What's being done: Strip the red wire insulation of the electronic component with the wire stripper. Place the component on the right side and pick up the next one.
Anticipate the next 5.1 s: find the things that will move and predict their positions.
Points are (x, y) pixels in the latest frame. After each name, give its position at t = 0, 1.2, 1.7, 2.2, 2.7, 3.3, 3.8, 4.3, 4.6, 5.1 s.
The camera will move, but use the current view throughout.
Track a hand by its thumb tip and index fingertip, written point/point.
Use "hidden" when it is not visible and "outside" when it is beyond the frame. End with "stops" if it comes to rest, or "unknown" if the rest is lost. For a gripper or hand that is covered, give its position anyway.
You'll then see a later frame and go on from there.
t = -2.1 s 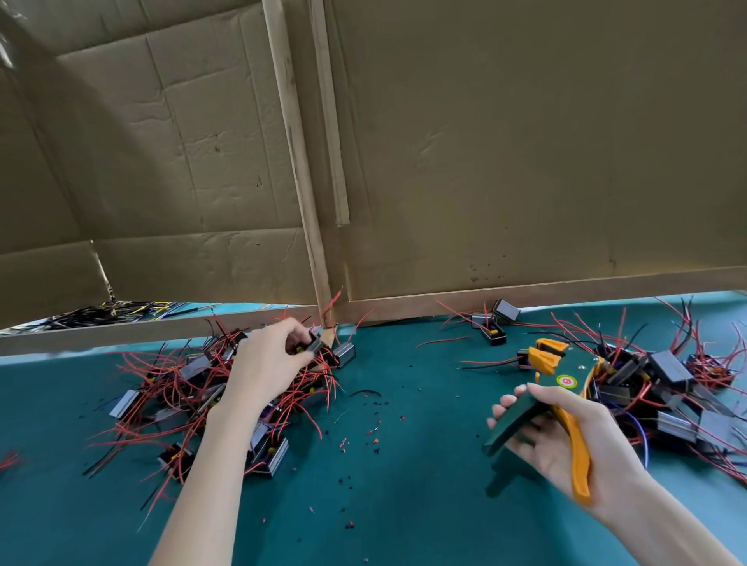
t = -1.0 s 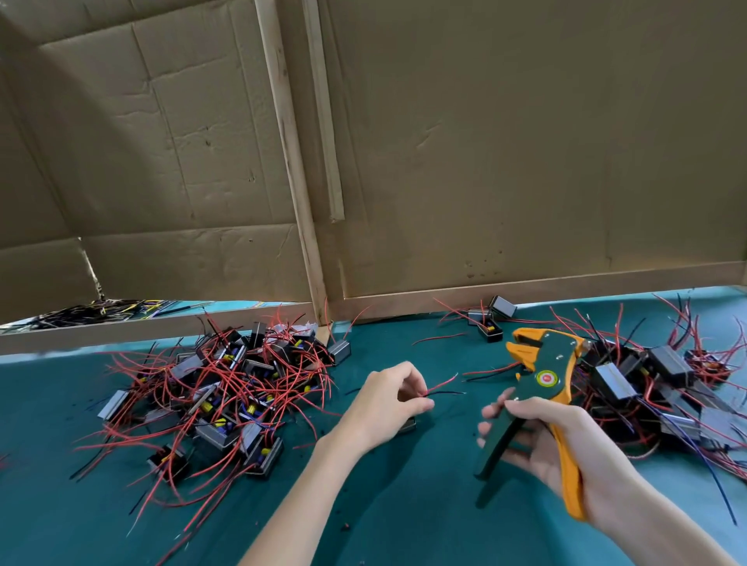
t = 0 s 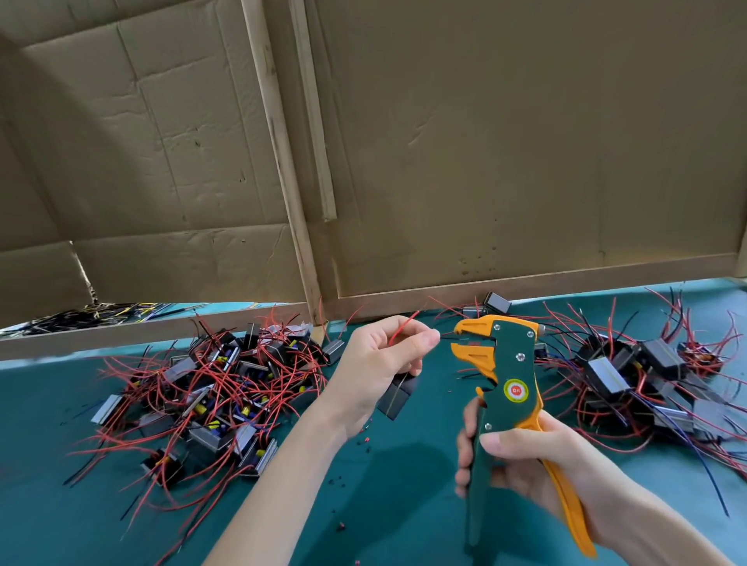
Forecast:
green and orange wire stripper: (514, 397) (517, 403) (510, 403) (506, 410) (510, 418) (498, 410) (518, 391) (527, 388) (525, 387) (582, 369)
small black component with red wires: (396, 397) (388, 411) (372, 387) (378, 399) (377, 402) (367, 399) (551, 309) hidden hidden hidden
small black component with red wires: (334, 349) (334, 349) (334, 349) (334, 349) (334, 349) (334, 349) (334, 349) (334, 349) (354, 353) (389, 360)
left hand: (440, 337)/(433, 346) (418, 322)/(405, 344) (422, 334)/(430, 349) (437, 350)/(438, 368) (432, 357)/(435, 374) (416, 349)/(421, 367) (499, 240)/(514, 234) (511, 342)/(535, 324) (342, 346)/(332, 331) (393, 363)/(393, 353)
right hand: (481, 452)/(463, 434) (460, 452)/(484, 464) (469, 469)/(454, 443) (468, 473)/(455, 454) (466, 483)/(465, 469) (464, 491)/(443, 457) (486, 433)/(469, 420) (530, 411)/(512, 401) (489, 425)/(473, 414) (532, 389)/(532, 373)

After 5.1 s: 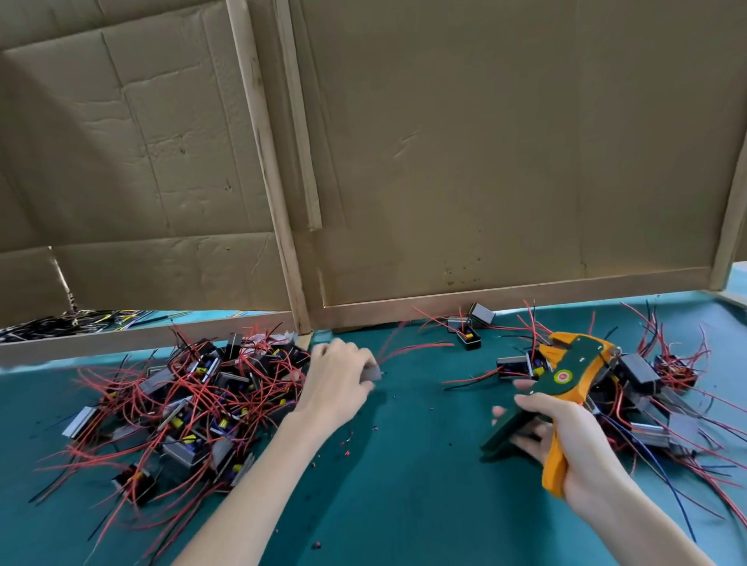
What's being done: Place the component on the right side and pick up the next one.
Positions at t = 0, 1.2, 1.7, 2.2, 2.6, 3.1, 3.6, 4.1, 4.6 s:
green and orange wire stripper: (560, 383) (501, 395) (475, 426) (473, 436) (475, 444) (484, 432) (498, 413) (481, 426) (474, 445)
small black component with red wires: (370, 372) (366, 387) (333, 412) (311, 420) (307, 425) (327, 413) (327, 400) (331, 419) (310, 423)
left hand: (375, 375)/(376, 364) (372, 349)/(381, 341) (401, 364)/(406, 367) (395, 387)/(396, 391) (395, 393)/(399, 398) (372, 334)/(369, 361) (390, 368)/(404, 356) (407, 373)/(409, 372) (392, 390)/(398, 390)
right hand: (512, 402)/(512, 386) (461, 448)/(445, 423) (443, 496)/(417, 467) (436, 506)/(411, 479) (431, 509)/(423, 491) (427, 494)/(450, 504) (440, 483)/(439, 449) (434, 501)/(421, 474) (417, 508)/(436, 505)

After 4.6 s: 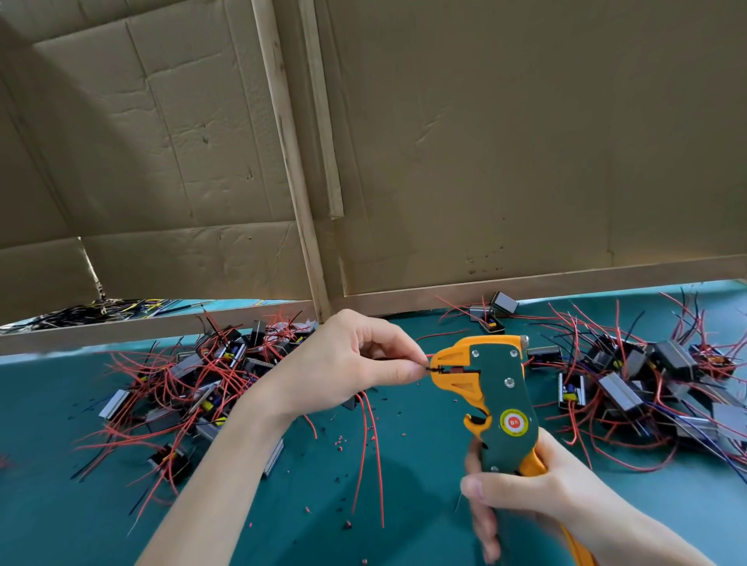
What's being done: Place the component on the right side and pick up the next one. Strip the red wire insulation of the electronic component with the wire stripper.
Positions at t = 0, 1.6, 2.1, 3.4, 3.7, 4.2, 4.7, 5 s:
green and orange wire stripper: (511, 427) (519, 402) (509, 403) (520, 394) (523, 383) (524, 396) (524, 403) (523, 410)
small black component with red wires: (353, 400) (671, 369) stops
small black component with red wires: hidden hidden hidden (404, 388) (391, 385) (375, 378) (371, 390) (365, 395)
left hand: (425, 373)/(432, 372) (506, 342)/(527, 338) (311, 359)/(336, 332) (435, 331)/(441, 322) (428, 329)/(425, 325) (440, 334)/(444, 334) (446, 349)/(446, 351) (441, 356)/(441, 360)
right hand: (456, 487)/(472, 485) (455, 394)/(443, 377) (484, 451)/(465, 429) (483, 431)/(470, 412) (486, 442)/(466, 405) (497, 456)/(459, 416) (484, 465)/(457, 427) (479, 476)/(470, 456)

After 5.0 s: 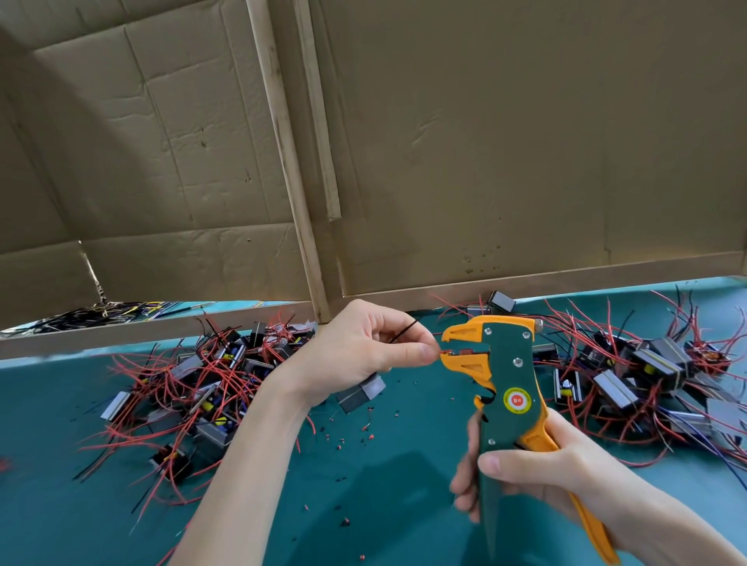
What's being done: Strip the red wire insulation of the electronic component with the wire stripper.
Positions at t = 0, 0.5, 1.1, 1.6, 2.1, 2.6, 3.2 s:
green and orange wire stripper: (515, 406) (509, 414) (504, 396) (490, 394) (542, 361) (511, 374) (515, 385)
small black component with red wires: (361, 393) (354, 396) (380, 408) (387, 399) (450, 425) (370, 375) (376, 381)
left hand: (435, 355)/(435, 359) (429, 368)/(429, 368) (411, 338)/(421, 351) (429, 333)/(450, 366) (501, 345)/(531, 379) (422, 333)/(427, 330) (440, 329)/(441, 337)
right hand: (471, 471)/(463, 453) (466, 472)/(471, 461) (467, 468)/(456, 453) (466, 421)/(461, 416) (509, 381)/(482, 381) (499, 398)/(454, 394) (497, 434)/(460, 407)

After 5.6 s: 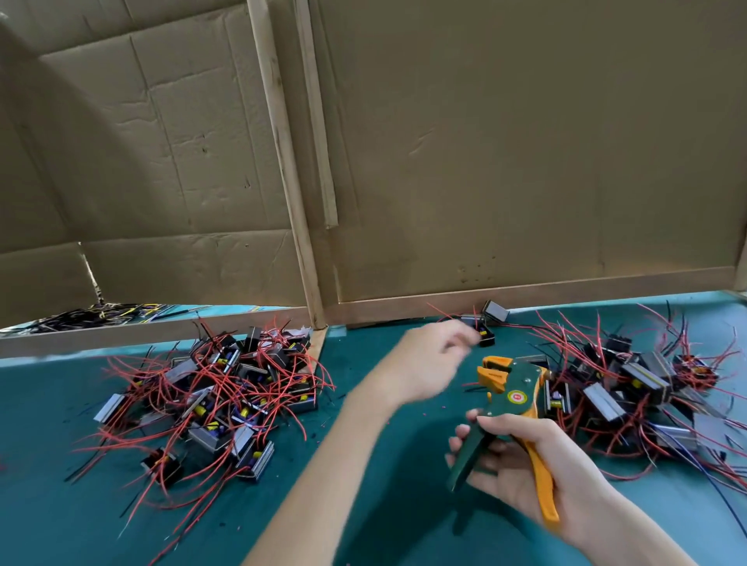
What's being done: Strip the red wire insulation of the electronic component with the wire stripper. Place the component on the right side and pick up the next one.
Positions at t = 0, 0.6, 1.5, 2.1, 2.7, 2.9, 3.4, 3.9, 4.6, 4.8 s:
green and orange wire stripper: (514, 401) (514, 403) (518, 400) (517, 401) (501, 404) (501, 409) (500, 411) (501, 422) (522, 393) (514, 399)
small black component with red wires: (302, 400) (315, 400) (396, 423) (397, 422) (405, 394) (394, 397) (385, 399) (369, 400) (374, 376) (383, 382)
left hand: (454, 350)/(477, 338) (322, 403)/(312, 399) (412, 409)/(406, 403) (416, 401)/(418, 397) (437, 349)/(439, 349) (435, 351)/(435, 356) (435, 355)/(436, 364) (431, 363)/(432, 369) (396, 325)/(400, 309) (418, 338)/(423, 341)
right hand: (480, 436)/(463, 425) (475, 433)/(460, 421) (476, 429)/(462, 419) (476, 431)/(460, 419) (452, 472)/(443, 442) (449, 477)/(439, 443) (448, 481)/(439, 447) (454, 492)/(460, 466) (470, 455)/(461, 425) (463, 464)/(457, 437)

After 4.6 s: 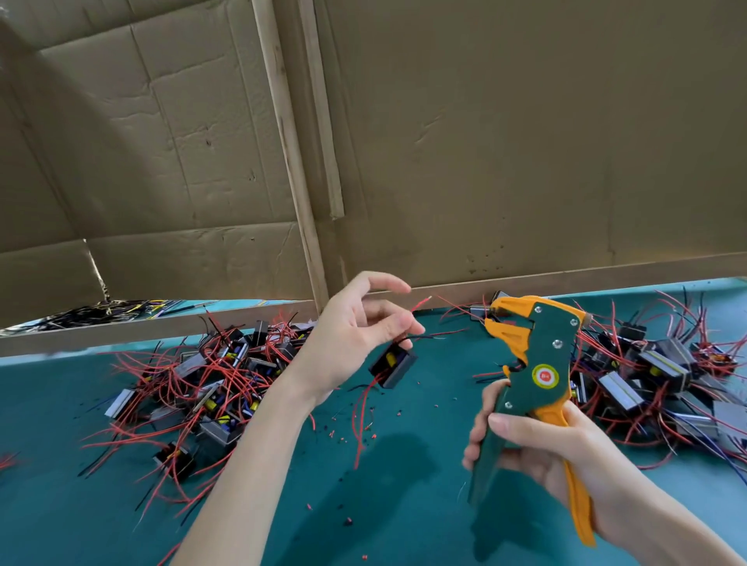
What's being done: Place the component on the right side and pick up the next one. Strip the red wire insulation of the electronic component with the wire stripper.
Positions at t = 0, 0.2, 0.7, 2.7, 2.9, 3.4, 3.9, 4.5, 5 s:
green and orange wire stripper: (542, 382) (534, 388) (528, 399) (546, 400) (537, 390) stops
small black component with red wires: (392, 365) (404, 370) (418, 382) hidden hidden hidden hidden hidden hidden
small black component with red wires: hidden hidden hidden hidden hidden hidden (373, 326) (401, 454) (403, 447)
left hand: (409, 315)/(413, 298) (432, 328)/(438, 330) (458, 331)/(460, 339) unknown
right hand: (491, 445)/(478, 415) (483, 454)/(474, 427) (469, 458)/(464, 438) (337, 537)/(337, 518) (447, 426)/(436, 423) (493, 418)/(489, 415) stops

